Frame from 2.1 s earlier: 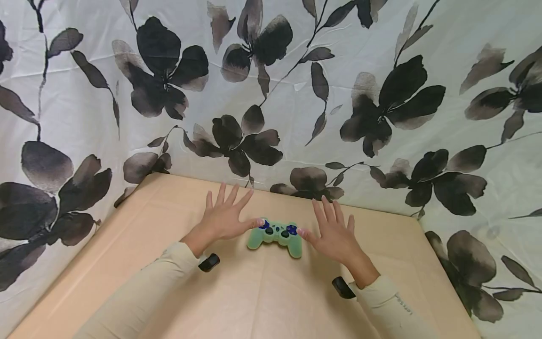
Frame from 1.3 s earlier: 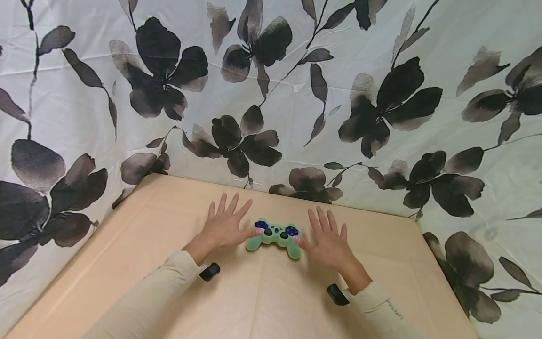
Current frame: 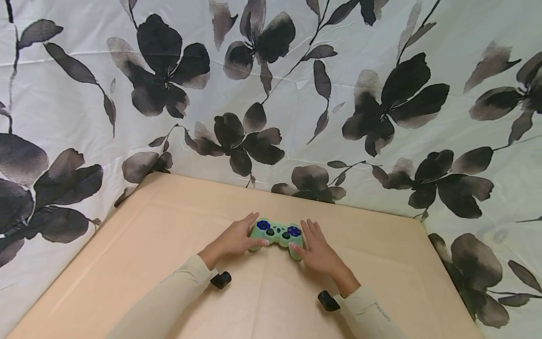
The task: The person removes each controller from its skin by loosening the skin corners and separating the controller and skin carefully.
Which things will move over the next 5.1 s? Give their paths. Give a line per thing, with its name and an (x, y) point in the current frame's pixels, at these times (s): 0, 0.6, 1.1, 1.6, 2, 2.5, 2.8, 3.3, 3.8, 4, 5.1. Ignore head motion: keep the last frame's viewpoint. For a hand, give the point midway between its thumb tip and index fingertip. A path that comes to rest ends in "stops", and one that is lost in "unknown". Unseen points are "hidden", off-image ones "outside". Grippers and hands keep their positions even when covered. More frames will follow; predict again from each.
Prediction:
blue game controller: (278, 232) (278, 232) (278, 232) (278, 231) (279, 226) (281, 224) (281, 221) (282, 217) (284, 214) (285, 214) (287, 210)
green silicone controller skin: (277, 235) (277, 236) (277, 236) (277, 235) (278, 230) (280, 227) (281, 224) (282, 220) (283, 217) (284, 217) (286, 213)
left hand: (269, 226) (268, 226) (267, 226) (268, 224) (268, 220) (269, 218) (269, 214) (269, 211) (269, 208) stops
right hand: (303, 233) (304, 232) (302, 235) (304, 233) (304, 230) (307, 228) (307, 225) (309, 220) (312, 218) (313, 217) (317, 214)

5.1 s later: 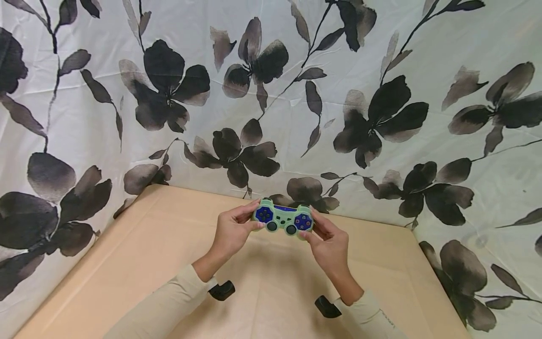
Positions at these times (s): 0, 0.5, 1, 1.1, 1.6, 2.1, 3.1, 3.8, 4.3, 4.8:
right hand: (311, 221) (310, 222) (310, 222) (310, 222) (309, 219) (308, 221) (306, 222) (300, 224) stops

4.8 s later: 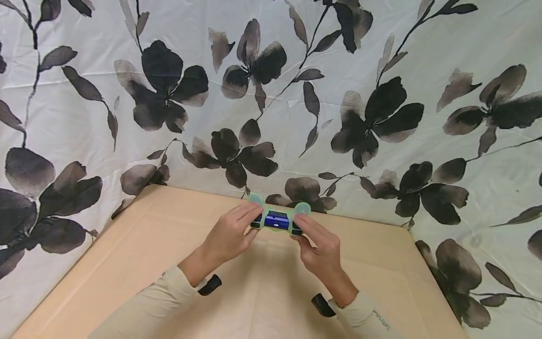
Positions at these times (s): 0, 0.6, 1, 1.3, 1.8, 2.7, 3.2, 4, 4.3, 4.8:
blue game controller: (277, 219) (277, 217) (277, 218) (277, 219) (274, 224) (272, 229) (274, 228) (273, 227) (273, 229) (271, 233)
green silicone controller skin: (278, 215) (278, 213) (278, 213) (278, 214) (275, 219) (273, 223) (275, 222) (274, 222) (274, 223) (272, 228)
left hand: (267, 219) (268, 219) (268, 218) (268, 219) (266, 226) (264, 233) (266, 232) (266, 231) (265, 232) (263, 235)
right hand: (299, 227) (301, 223) (300, 224) (299, 227) (296, 233) (293, 239) (294, 238) (294, 235) (293, 236) (291, 242)

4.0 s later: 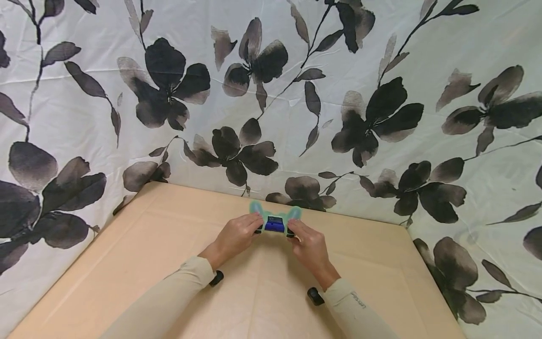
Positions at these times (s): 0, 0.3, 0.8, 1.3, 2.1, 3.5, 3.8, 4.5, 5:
blue game controller: (274, 224) (274, 225) (272, 230) (270, 235) stops
green silicone controller skin: (275, 218) (275, 220) (273, 225) (271, 230) (270, 232) (265, 232) (266, 232) (270, 234) (273, 234)
left hand: (267, 228) (267, 229) (264, 232) (261, 236) (260, 238) (259, 237) (260, 238) (260, 237) (261, 234)
right hand: (294, 232) (294, 233) (292, 238) (289, 243) (287, 243) (286, 242) (287, 243) (295, 240) (297, 241)

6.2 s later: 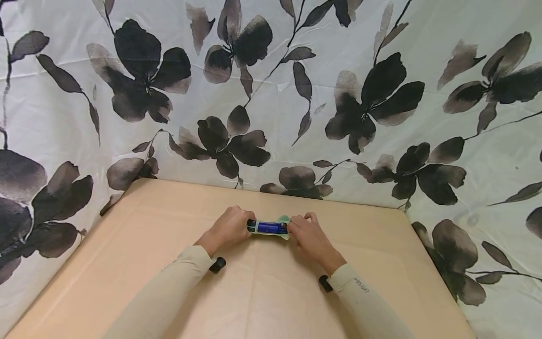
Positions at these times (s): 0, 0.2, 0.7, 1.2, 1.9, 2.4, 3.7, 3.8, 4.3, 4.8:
left hand: (257, 227) (256, 227) (259, 229) (265, 228) (268, 230) (259, 225) (249, 235) (248, 236) (255, 231) (260, 231)
right hand: (298, 234) (300, 233) (285, 230) (283, 234) (285, 234) (285, 234) (284, 235) (284, 235) (286, 233) (287, 230)

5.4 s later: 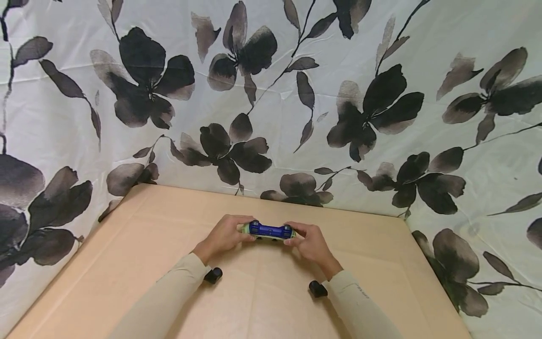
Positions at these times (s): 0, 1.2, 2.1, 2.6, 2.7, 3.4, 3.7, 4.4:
blue game controller: (271, 231) (273, 222) (278, 219) (276, 222) (276, 222) (272, 229) (274, 228) (270, 225)
green silicone controller skin: (269, 236) (271, 227) (276, 225) (275, 227) (275, 227) (270, 233) (273, 232) (269, 229)
left hand: (262, 231) (262, 221) (268, 215) (266, 215) (266, 214) (262, 215) (264, 222) (259, 222)
right hand: (290, 234) (297, 224) (305, 220) (304, 218) (305, 217) (299, 222) (300, 221) (293, 229)

